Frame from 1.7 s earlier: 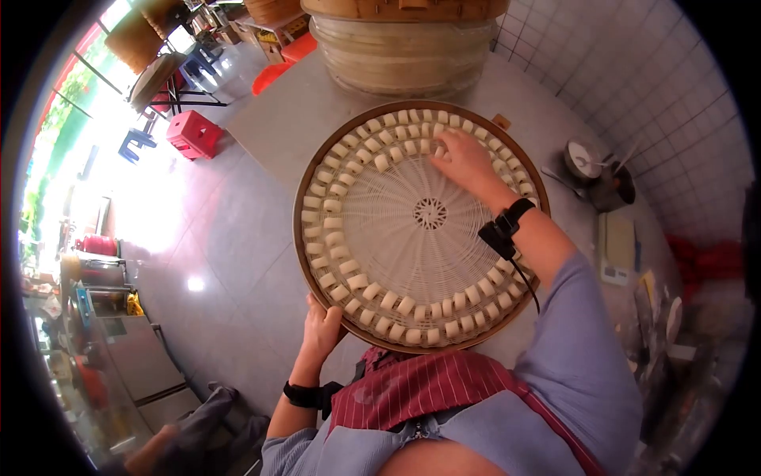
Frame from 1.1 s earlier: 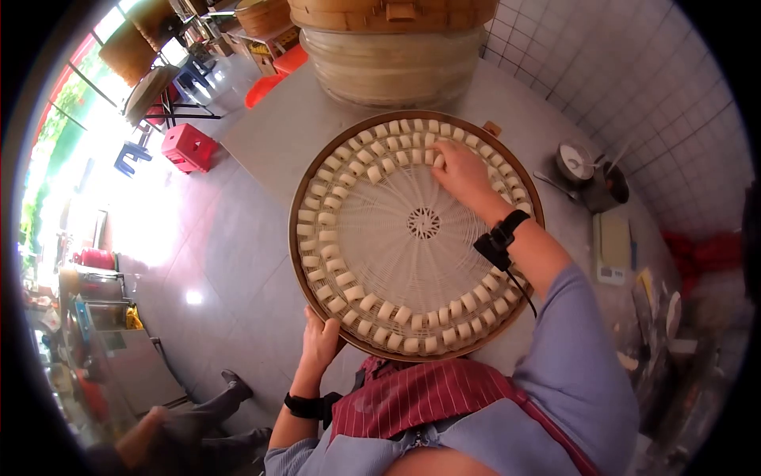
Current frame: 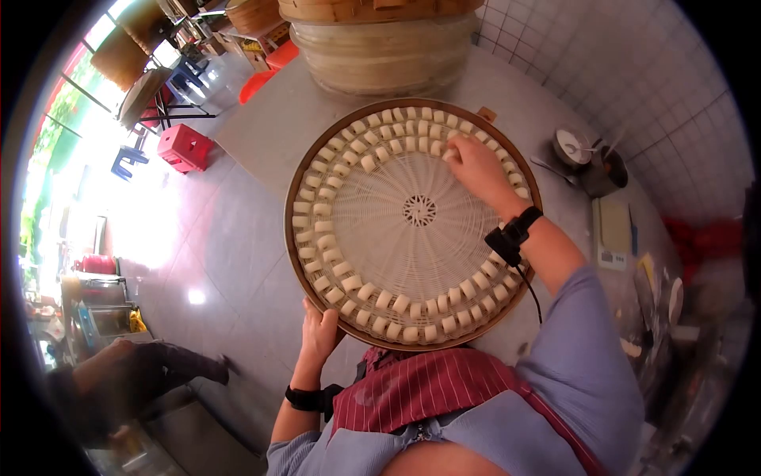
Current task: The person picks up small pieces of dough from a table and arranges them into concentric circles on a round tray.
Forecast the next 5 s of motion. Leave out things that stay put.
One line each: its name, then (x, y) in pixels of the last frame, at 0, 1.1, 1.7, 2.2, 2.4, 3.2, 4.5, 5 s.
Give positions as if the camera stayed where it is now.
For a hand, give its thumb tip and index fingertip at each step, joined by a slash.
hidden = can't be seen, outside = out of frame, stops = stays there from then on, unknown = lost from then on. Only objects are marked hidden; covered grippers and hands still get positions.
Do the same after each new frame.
round bamboo steamer tray: (414, 221) (426, 235) (427, 234) (432, 231) (434, 234) (438, 238) (444, 232) (444, 232)
small dough piece: hidden hidden hidden (572, 272) (514, 223) hidden hidden hidden
bunch of dough pieces: hidden hidden hidden hidden hidden hidden (569, 223) (497, 175)
left hand: (330, 306)/(322, 289) (348, 330)/(328, 327) (357, 333)/(337, 318) (362, 328)/(351, 314) (369, 331)/(347, 316) (375, 333)/(358, 320) (322, 241)/(313, 223) (490, 177)/(496, 162)
right hand: (457, 149)/(453, 145) (512, 362)/(515, 347) (517, 376)/(519, 363) (571, 276)/(580, 261) (518, 219)/(521, 199) (574, 221)/(582, 207) (567, 230)/(573, 212) (500, 187)/(508, 175)

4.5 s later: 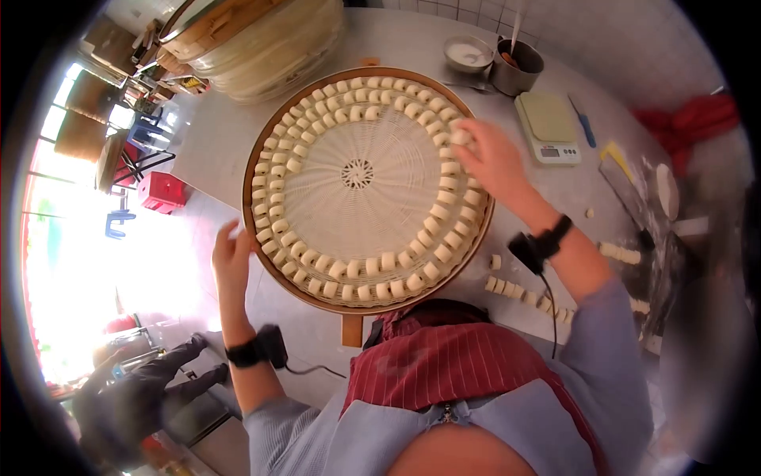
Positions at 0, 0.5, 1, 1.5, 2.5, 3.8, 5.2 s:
bunch of dough pieces: (460, 137) (382, 119) (397, 123) (399, 123) hidden hidden hidden
bunch of dough pieces: hidden hidden hidden hidden (494, 264) (416, 134) (416, 134)
left hand: (243, 227)/(238, 216) (374, 124)/(376, 108) (386, 118)/(389, 113) (390, 118)/(393, 111) (396, 178)/(401, 165) (342, 312)/(343, 310) (342, 326)/(323, 306)
right hand: (460, 144)/(462, 124) (389, 129)/(395, 115) (397, 131)/(401, 114) (406, 133)/(404, 113) (493, 274)/(497, 255) (441, 162)/(454, 147) (424, 230)/(420, 221)

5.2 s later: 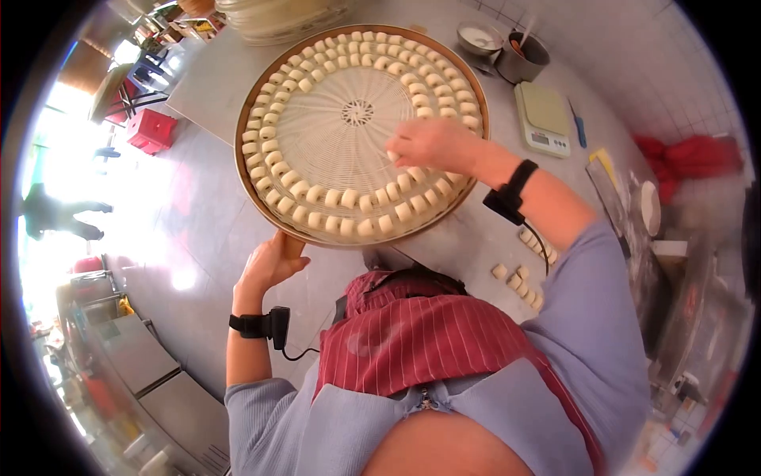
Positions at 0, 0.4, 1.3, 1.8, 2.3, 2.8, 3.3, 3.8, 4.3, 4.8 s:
round bamboo steamer tray: (360, 130) (362, 132) (362, 132) (362, 132) (362, 132) (362, 132) (362, 132) (351, 129) (372, 137) (374, 137)
bunch of dough pieces: (394, 155) (401, 149) (418, 132) (407, 141) (406, 146) (403, 153) (420, 157) (420, 157) (420, 157) hidden
bunch of dough pieces: hidden hidden hidden hidden hidden hidden hidden (528, 236) (530, 223) (356, 181)
left hand: (301, 255)/(286, 234) (319, 177)/(313, 166) (419, 141)/(406, 133) (400, 152)/(389, 138) (406, 154)/(394, 141) (400, 163)/(390, 149) (287, 155)/(288, 146) (275, 200)/(284, 194) (288, 213)/(288, 218) (326, 163)/(320, 143)
right hand: (405, 160)/(403, 148) (413, 145)/(401, 124) (425, 122)/(421, 120) (423, 136)/(414, 131) (419, 144)/(412, 139) (417, 150)/(411, 142) (520, 149)/(521, 136) (525, 243)/(534, 226) (527, 226)/(533, 214) (359, 190)/(358, 172)

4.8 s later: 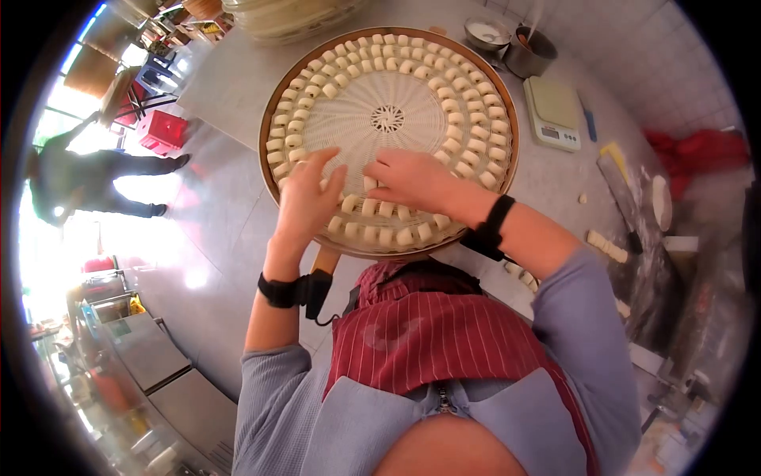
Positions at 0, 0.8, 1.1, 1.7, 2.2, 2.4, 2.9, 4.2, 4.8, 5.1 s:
bunch of dough pieces: (371, 183) (403, 174) (407, 173) (390, 179) (375, 183) (377, 181) (391, 181) hidden hidden hidden
bunch of dough pieces: hidden hidden hidden hidden hidden hidden hidden (522, 205) (414, 217) (413, 215)
left hand: (341, 166)/(334, 146) (393, 183)/(392, 168) (398, 181)/(395, 166) (373, 184)/(372, 165) (371, 188)/(366, 173) (369, 188)/(367, 174) (345, 176)/(339, 153) (327, 205)/(318, 190) (414, 236)/(412, 201) (411, 235)/(410, 208)
right hand: (374, 191)/(372, 174) (418, 174)/(413, 159) (423, 173)/(418, 160) (411, 180)/(406, 167) (390, 182)/(387, 168) (388, 182)/(385, 170) (483, 164)/(488, 144) (522, 205)/(523, 193) (418, 225)/(415, 202) (415, 223)/(412, 202)

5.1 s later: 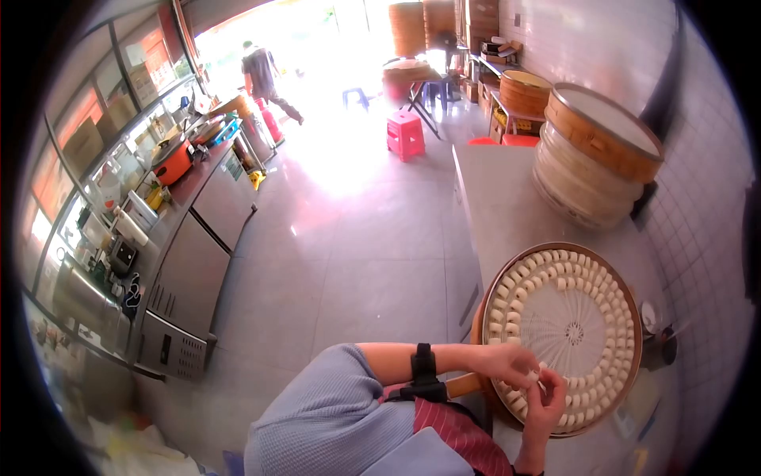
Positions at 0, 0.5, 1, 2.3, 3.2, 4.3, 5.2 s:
bunch of dough pieces: (535, 376) (535, 370) (527, 337) hidden (537, 351) hidden hidden
bunch of dough pieces: hidden hidden hidden (520, 469) (526, 475) (534, 311) (532, 327)
left hand: (526, 384)/(534, 372) (528, 374)/(537, 360) (523, 335)/(532, 326) (540, 346)/(545, 342) (535, 345)/(543, 346) (508, 287)/(517, 282) (533, 314)/(544, 316)
right hand: (531, 382)/(543, 369) (536, 381)/(543, 369) (571, 408)/(577, 400) (515, 468)/(533, 465) outside/(535, 473) (549, 327)/(561, 321) (529, 335)/(537, 332)

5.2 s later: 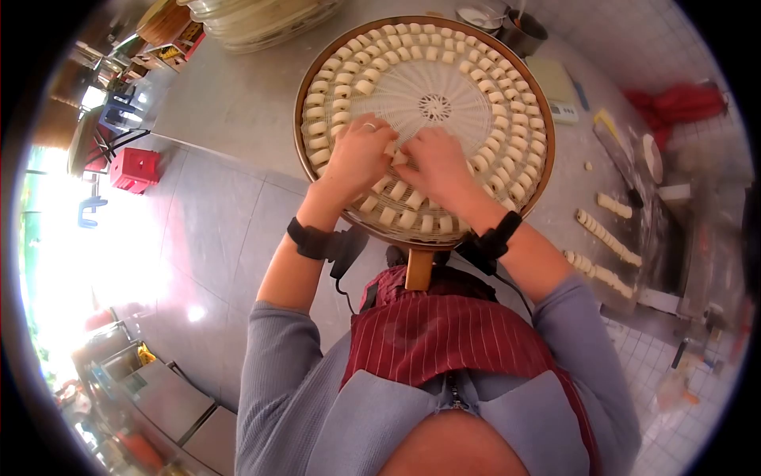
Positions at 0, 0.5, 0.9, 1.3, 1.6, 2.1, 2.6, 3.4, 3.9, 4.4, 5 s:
round bamboo steamer tray: (427, 126) (427, 126) (427, 126) (427, 126) (427, 126) (427, 126) (423, 127) (456, 141) stops
bunch of dough pieces: (396, 154) (403, 158) (388, 149) (375, 142) (384, 146) (380, 153) (380, 153) hidden hidden hidden hidden
bunch of dough pieces: hidden hidden hidden hidden hidden (576, 259) (572, 259) (452, 149) (413, 147) (416, 151) (419, 156)
left hand: (382, 147)/(393, 134) (392, 157)/(405, 149) (387, 153)/(402, 147) (365, 140)/(377, 128) (377, 146)/(387, 136) (283, 193)/(272, 180) (394, 259)/(397, 251) (385, 145)/(387, 135) (399, 139)/(411, 127) (398, 130)/(411, 124) (404, 144)/(419, 138)
right hand: (404, 166)/(407, 153) (443, 154)/(450, 138) (524, 174)/(527, 164) (567, 191)/(569, 182) (579, 221)/(580, 213) (592, 256)/(603, 243) (570, 264)/(576, 255) (450, 154)/(454, 144) (425, 152)/(434, 137) (416, 155)/(421, 145) (430, 168)/(433, 153)

